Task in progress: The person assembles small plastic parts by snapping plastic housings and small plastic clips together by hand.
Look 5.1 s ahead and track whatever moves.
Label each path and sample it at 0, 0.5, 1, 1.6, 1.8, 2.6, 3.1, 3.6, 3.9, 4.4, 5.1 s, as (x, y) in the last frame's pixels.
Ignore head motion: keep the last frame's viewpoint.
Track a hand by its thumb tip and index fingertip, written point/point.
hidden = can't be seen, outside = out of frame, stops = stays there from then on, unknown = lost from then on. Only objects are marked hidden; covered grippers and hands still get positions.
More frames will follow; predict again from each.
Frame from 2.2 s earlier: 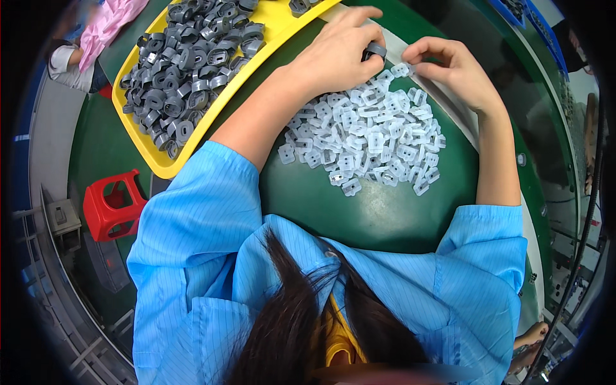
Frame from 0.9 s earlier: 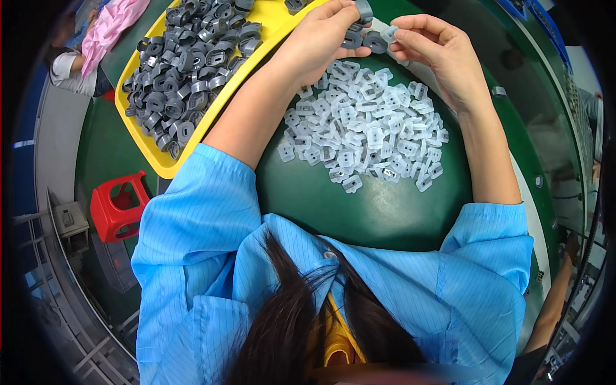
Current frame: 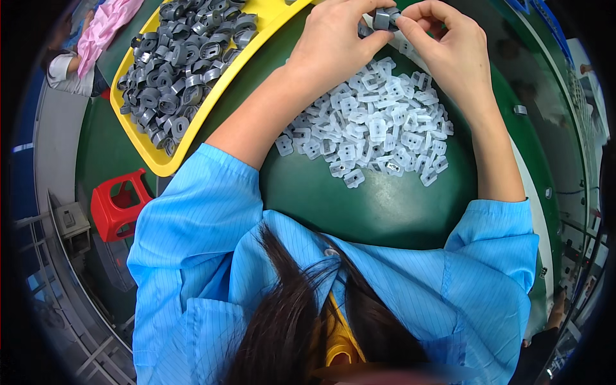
gray plastic housing: (385, 19) (397, 29) (397, 8) (428, 11) (420, 15) (399, 18) (426, 20) (537, 130) stops
gray plastic housing: hidden hidden hidden hidden hidden (359, 31) (370, 9) (360, 11) (380, 17) (387, 23) (398, 36)
translucent white plastic clip: (396, 19) (401, 30) (390, 14) (391, 18) (393, 22) (398, 27) hidden hidden hidden hidden hidden
translucent white plastic clip: hidden hidden hidden hidden hidden hidden (402, 49) (408, 47) (394, 14) (390, 21) hidden
left hand: (384, 35)/(383, 4) (398, 43)/(402, 13) (388, 34)/(381, 5) (391, 39)/(389, 7) (395, 43)/(395, 12) (400, 47)/(401, 20) (382, 25)/outside (376, 27)/(364, 6) (390, 37)/(382, 10) (392, 40)/(392, 13) (398, 45)/(405, 27)
right hand: (404, 20)/(407, 23) (403, 23)/(396, 13) (396, 21)/(403, 19) (397, 19)/(397, 20) (399, 21)/(396, 18) (416, 25)/(403, 22) (428, 23)/(427, 16) (412, 47)/(418, 41) (402, 24)/(403, 25) (397, 27)/(399, 23) (407, 42)/(405, 34)

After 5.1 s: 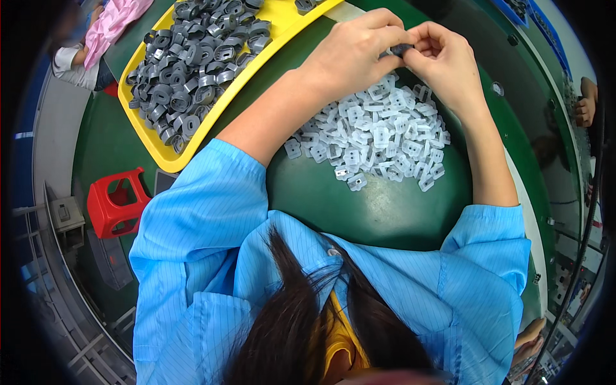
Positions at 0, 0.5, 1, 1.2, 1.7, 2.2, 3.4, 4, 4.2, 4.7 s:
gray plastic housing: (401, 49) (410, 53) (443, 42) (531, 164) stops
gray plastic housing: hidden hidden (378, 31) (377, 30) (394, 37) (388, 21) (414, 52) (415, 45) (418, 53) (427, 54)
gray plastic housing: hidden hidden (357, 34) (352, 34) (363, 36) (359, 34) (385, 59) (378, 50) (381, 52) (390, 58)
translucent white plastic clip: hidden hidden hidden (415, 92) (418, 50) (395, 42) (410, 51) (411, 43) (414, 51) hidden
left hand: (401, 57)/(409, 40) (407, 59)/(428, 41) (376, 39)/(370, 20) (370, 37)/(364, 14) (390, 40)/(393, 28) (375, 15)/(384, 17) (399, 32)/(410, 32) (410, 62)/(418, 30) (412, 67)/(424, 38) (414, 70)/(420, 35)
right hand: (409, 55)/(408, 47) (416, 51)/(405, 37) (445, 40)/(451, 30) (430, 92)/(435, 87) (424, 59)/(422, 56) (413, 44)/(405, 41) (418, 45)/(404, 37) (424, 45)/(412, 36) (418, 53)/(409, 45) (426, 50)/(413, 38)

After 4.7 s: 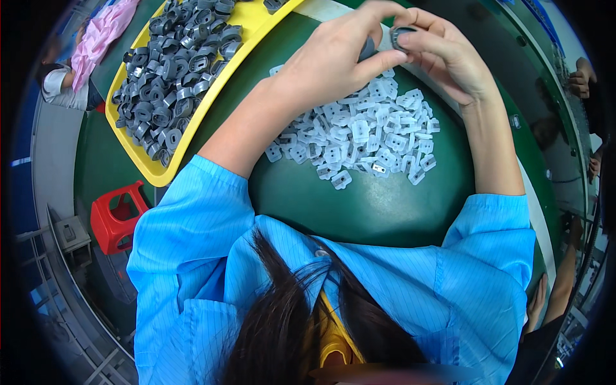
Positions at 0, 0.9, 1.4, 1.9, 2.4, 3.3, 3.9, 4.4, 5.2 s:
gray plastic housing: (402, 38) (475, 55) (475, 55) (475, 55) (475, 55) (475, 55) (475, 55) (475, 55) hidden
gray plastic housing: (368, 48) (351, 13) (339, 23) (359, 21) (367, 27) (384, 41) (386, 32) (418, 31) (475, 48)
translucent white plastic clip: hidden (389, 51) (392, 49) (380, 22) (379, 32) (388, 48) (388, 35) hidden hidden
left hand: (394, 59)/(398, 21) (375, 30)/(372, 5) (353, 40)/(354, 17) (374, 43)/(368, 15) (387, 51)/(375, 23) (384, 61)/(393, 35) (385, 50)/(388, 25) (322, 1)/outside (349, 12)/(352, 10)
right hand: (406, 37)/(391, 25) (400, 47)/(403, 43) (404, 51)/(399, 39) (394, 29)/(393, 26) (388, 34)/(393, 24) (397, 47)/(392, 41) (397, 35)/(385, 26) (420, 38)/(420, 31) (392, 64)/(392, 62)

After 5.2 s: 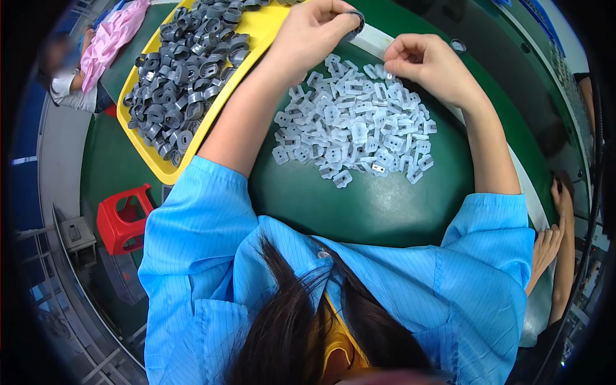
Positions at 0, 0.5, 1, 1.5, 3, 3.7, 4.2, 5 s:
gray plastic housing: (354, 23) (356, 39) (360, 40) (367, 48) (414, 131) (498, 173) (509, 153) (509, 153)
gray plastic housing: hidden hidden hidden hidden hidden (365, 44) (329, 48) (393, 48)
translucent white plastic clip: (387, 74) (395, 65) (371, 36) (376, 45) hidden hidden hidden hidden
translucent white plastic clip: hidden hidden hidden hidden hidden hidden (426, 122) (398, 52)
left hand: (347, 21)/(350, 19) (361, 28)/(367, 24) (376, 53)/(363, 24) (378, 65)/(382, 35) (419, 151)/(438, 131) (373, 51)/(370, 34) (338, 55)/(336, 43) (382, 41)/(407, 37)
right hand: (389, 69)/(390, 67) (403, 66)/(399, 54) (377, 41)/(381, 37) (383, 47)/(387, 49) (428, 140)/(435, 123) (488, 192)/(496, 181) (434, 130)/(435, 120) (405, 57)/(407, 53)

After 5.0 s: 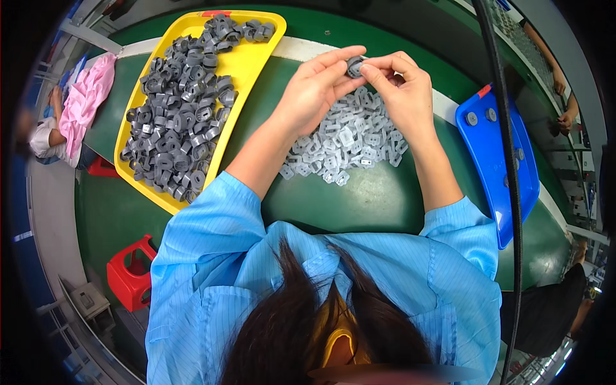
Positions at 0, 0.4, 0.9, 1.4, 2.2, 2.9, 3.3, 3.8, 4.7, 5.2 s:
gray plastic housing: (355, 66) (360, 74) (365, 74) (365, 86) (493, 98) (495, 104) stops
gray plastic housing: hidden hidden hidden hidden hidden hidden (364, 60) (379, 79) (393, 79) (440, 86)
gray plastic housing: hidden hidden hidden hidden hidden hidden hidden hidden (372, 69) (355, 60)
handful of gray plastic housings: (257, 31) (257, 31) (257, 31) (257, 31) (262, 36) (346, 64) (353, 74) (359, 76) (349, 68) (345, 76)
translucent white plastic clip: hidden hidden hidden hidden hidden (400, 117) (401, 112) (386, 77) (394, 78) hidden
left hand: (344, 61)/(363, 51) (350, 68)/(366, 57) (366, 84)/(372, 60) (363, 96)/(373, 78) (261, 45)/(270, 25) (331, 31)/(354, 37) (367, 68)/(363, 48) (382, 98)/(374, 68) (376, 74)/(371, 67) (355, 54)/(357, 48)
right hand: (365, 69)/(366, 65) (366, 75)/(366, 71) (371, 74)/(371, 71) (371, 88)/(369, 76) (482, 98)/(487, 87) (406, 123)/(404, 114) (403, 116)/(411, 111) (393, 77)/(394, 73) (393, 83)/(394, 69) (442, 91)/(444, 81)

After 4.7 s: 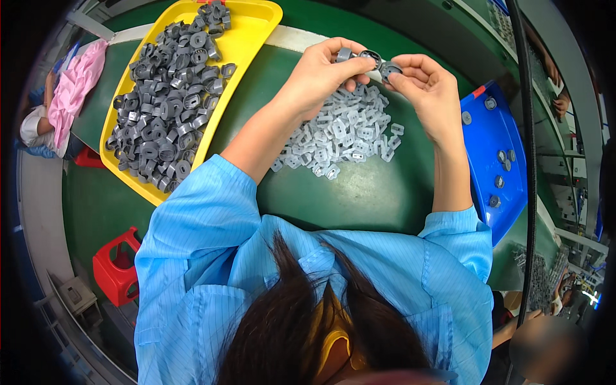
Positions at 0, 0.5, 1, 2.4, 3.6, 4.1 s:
gray plastic housing: (391, 70) (438, 81) (492, 127) stops
gray plastic housing: (370, 59) (352, 49) (364, 62) (382, 86) (499, 144) (499, 144)
handful of gray plastic housings: (346, 57) (340, 67) (343, 60) (370, 90) (358, 72) (367, 78)
translucent white plastic clip: hidden (397, 129) (394, 130) (388, 87) hidden hidden
translucent white plastic clip: hidden hidden hidden (398, 144) (396, 144) (392, 76)
left hand: (373, 65)/(367, 58) (352, 44)/(354, 39) (370, 60)/(365, 51) (389, 100)/(394, 77) (380, 80)/(379, 61) (381, 93)/(381, 66)
right hand: (389, 75)/(391, 61) (438, 87)/(440, 77) (399, 127)/(409, 131) (391, 84)/(386, 79) (404, 150)/(396, 138) (393, 80)/(397, 83)

